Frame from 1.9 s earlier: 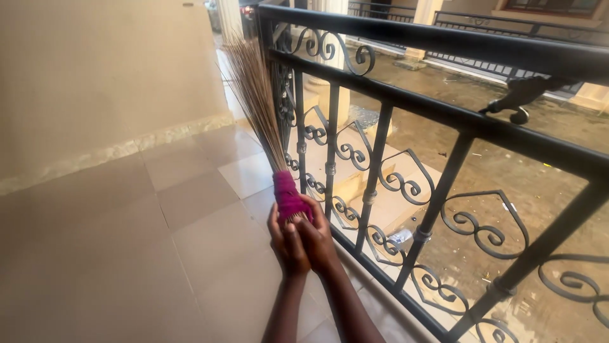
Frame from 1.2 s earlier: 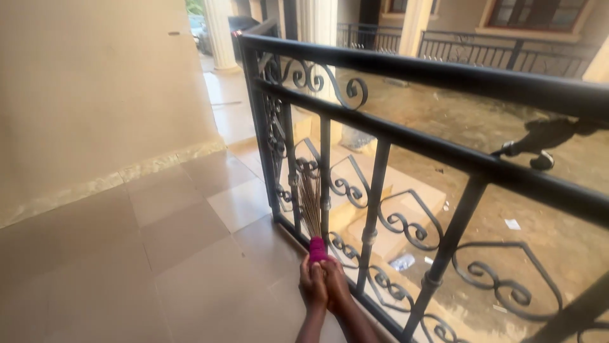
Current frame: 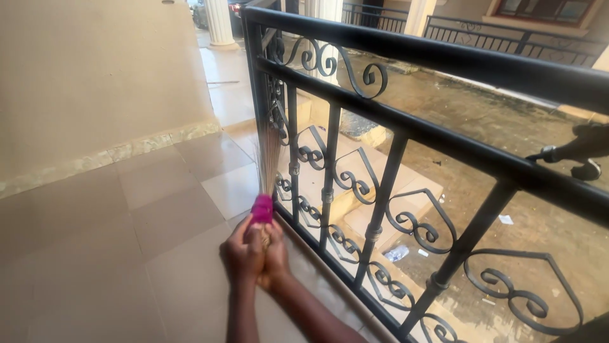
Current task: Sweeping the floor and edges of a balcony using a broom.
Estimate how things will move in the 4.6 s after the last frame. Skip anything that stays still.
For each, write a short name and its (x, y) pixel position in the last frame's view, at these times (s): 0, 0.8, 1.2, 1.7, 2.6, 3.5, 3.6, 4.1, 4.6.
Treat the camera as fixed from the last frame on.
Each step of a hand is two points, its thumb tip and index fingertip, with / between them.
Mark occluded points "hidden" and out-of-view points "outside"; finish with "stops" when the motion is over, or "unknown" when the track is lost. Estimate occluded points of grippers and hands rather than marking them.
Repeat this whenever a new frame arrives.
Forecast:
stick broom with magenta binding: (265, 191) (282, 214) (290, 209) (306, 212) (302, 210) (303, 210) (302, 215) (306, 209) (310, 201)
left hand: (253, 228)/(251, 218) (264, 266)/(265, 252) (278, 245)/(277, 237) (291, 251)/(294, 240) (287, 255)/(290, 242) (285, 259)/(289, 247) (286, 262)/(289, 249) (295, 247)/(298, 238) (296, 246)/(299, 234)
right hand: (271, 226)/(265, 217) (283, 263)/(286, 248) (290, 238)/(295, 234) (306, 246)/(311, 238) (302, 250)/(308, 239) (303, 257)/(309, 245) (302, 259)/(307, 248) (309, 241)/(312, 235) (311, 245)/(315, 231)

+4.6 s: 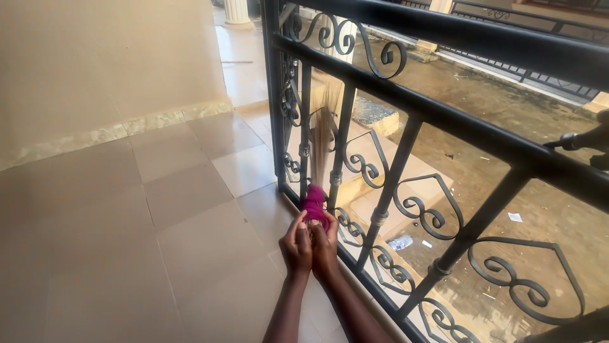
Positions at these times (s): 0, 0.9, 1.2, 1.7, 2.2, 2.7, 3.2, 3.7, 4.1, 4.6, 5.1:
stick broom with magenta binding: (317, 182) (307, 180) (307, 193) (304, 197) (306, 197) (298, 194) (289, 204) (293, 202) (304, 197) (306, 202) (283, 165)
left hand: (302, 224)/(305, 213) (292, 229)/(297, 218) (293, 228)/(296, 219) (291, 229)/(293, 222) (293, 233)/(296, 225) (285, 239)/(287, 228) (273, 238)/(276, 227) (287, 237)/(286, 225) (303, 227)/(300, 217) (305, 227)/(302, 220) (280, 188)/(276, 182)
right hand: (316, 223)/(320, 211) (306, 223)/(312, 213) (307, 227)/(312, 222) (304, 229)/(310, 223) (308, 231)/(312, 225) (299, 235)/(304, 225) (286, 235)/(292, 229) (296, 235)/(302, 226) (312, 222)/(314, 216) (314, 223)/(318, 222) (284, 192)/(293, 186)

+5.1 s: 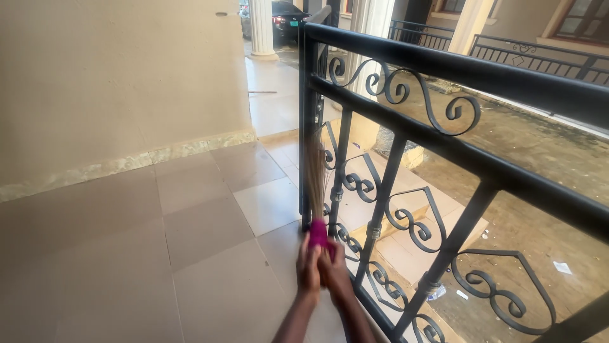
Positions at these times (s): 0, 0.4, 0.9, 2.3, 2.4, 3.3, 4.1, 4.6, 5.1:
stick broom with magenta binding: (317, 215) (320, 207) (320, 221) (317, 224) (315, 216) (319, 228) (328, 209) (332, 207) (330, 212)
left hand: (314, 245)/(308, 233) (311, 231)/(310, 223) (310, 242)/(310, 234) (308, 246)/(309, 238) (307, 245)/(308, 233) (307, 245)/(311, 237) (321, 238)/(320, 228) (330, 232)/(327, 222) (335, 236)/(327, 227)
right hand: (319, 249)/(328, 240) (318, 238)/(327, 233) (317, 247)/(326, 244) (317, 248)/(323, 246) (318, 247)/(324, 240) (320, 249)/(324, 246) (332, 241)/(336, 235) (341, 233)/(342, 228) (345, 238)/(342, 234)

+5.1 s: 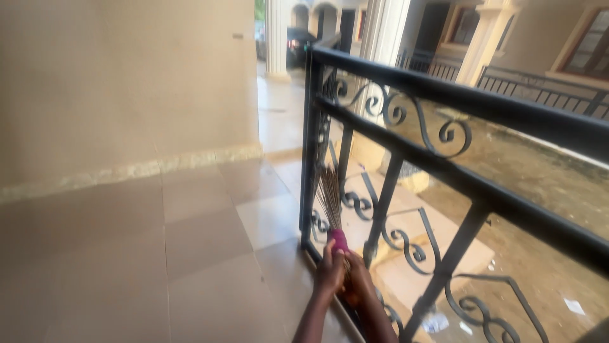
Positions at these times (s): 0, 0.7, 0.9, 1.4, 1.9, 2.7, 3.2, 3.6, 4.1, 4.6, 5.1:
stick broom with magenta binding: (336, 225) (339, 222) (338, 212) (337, 219) (338, 235) (333, 299) (331, 182) (345, 321) (347, 220) (339, 226) (344, 236)
left hand: (339, 249)/(332, 240) (337, 247)/(330, 237) (338, 246)/(332, 233) (335, 252)/(328, 241) (332, 260)/(330, 253) (325, 304)/(339, 317) (345, 211)/(340, 195) (353, 291)/(360, 303) (354, 251)/(350, 244) (343, 259)/(344, 254) (347, 265)/(348, 258)
right hand: (349, 252)/(347, 248) (349, 250)/(345, 244) (351, 249)/(349, 239) (349, 256)/(348, 248) (344, 263)/(345, 259) (333, 325)/(336, 316) (343, 243)/(355, 217) (360, 316)/(353, 315) (358, 274)/(363, 266) (350, 264)/(352, 258) (357, 276)/(358, 272)

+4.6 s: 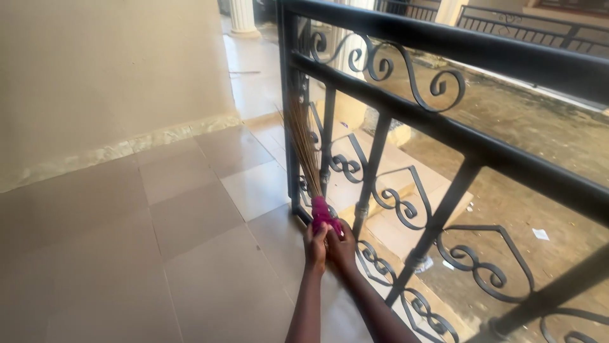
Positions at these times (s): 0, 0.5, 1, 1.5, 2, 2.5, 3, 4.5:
stick broom with magenta binding: (316, 191) (322, 200) (317, 203) (311, 213) (320, 214) (336, 272) (333, 246) (359, 241)
left hand: (323, 223)/(323, 218) (327, 228)/(327, 222) (319, 225)/(324, 224) (315, 236)/(319, 233) (324, 230)/(324, 224) (340, 276)/(342, 282) (336, 267)/(337, 266) (381, 271)/(368, 269)
right hand: (329, 227)/(332, 221) (337, 237)/(339, 233) (329, 235)/(332, 227) (326, 244)/(330, 234) (338, 237)/(337, 233) (342, 279)/(337, 286) (348, 272)/(350, 270) (383, 285)/(382, 279)

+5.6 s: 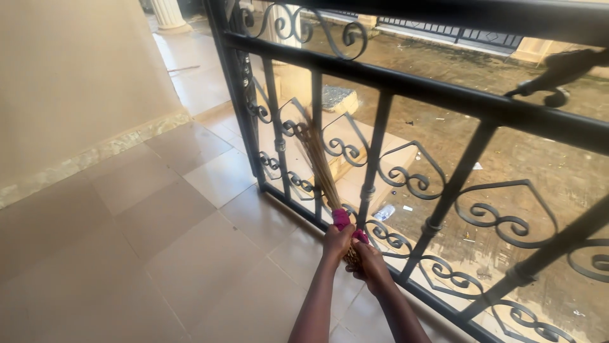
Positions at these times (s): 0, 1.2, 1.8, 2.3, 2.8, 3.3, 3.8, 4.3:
stick broom with magenta binding: (335, 202) (393, 194) (371, 204) (375, 202) (373, 220) (356, 219) (362, 190) (359, 213)
left hand: (353, 225)/(353, 232) (422, 220)/(407, 213) (385, 216)/(381, 210) (393, 221)/(385, 211) (394, 239)/(383, 234) (372, 235)/(366, 232) (377, 216)/(368, 207) (371, 229)/(368, 224)
right hand: (355, 239)/(351, 248) (432, 244)/(424, 245) (395, 238)/(393, 231) (404, 250)/(406, 233) (400, 264)/(394, 261) (378, 257)/(371, 251) (382, 239)/(376, 219) (374, 246)/(370, 238)

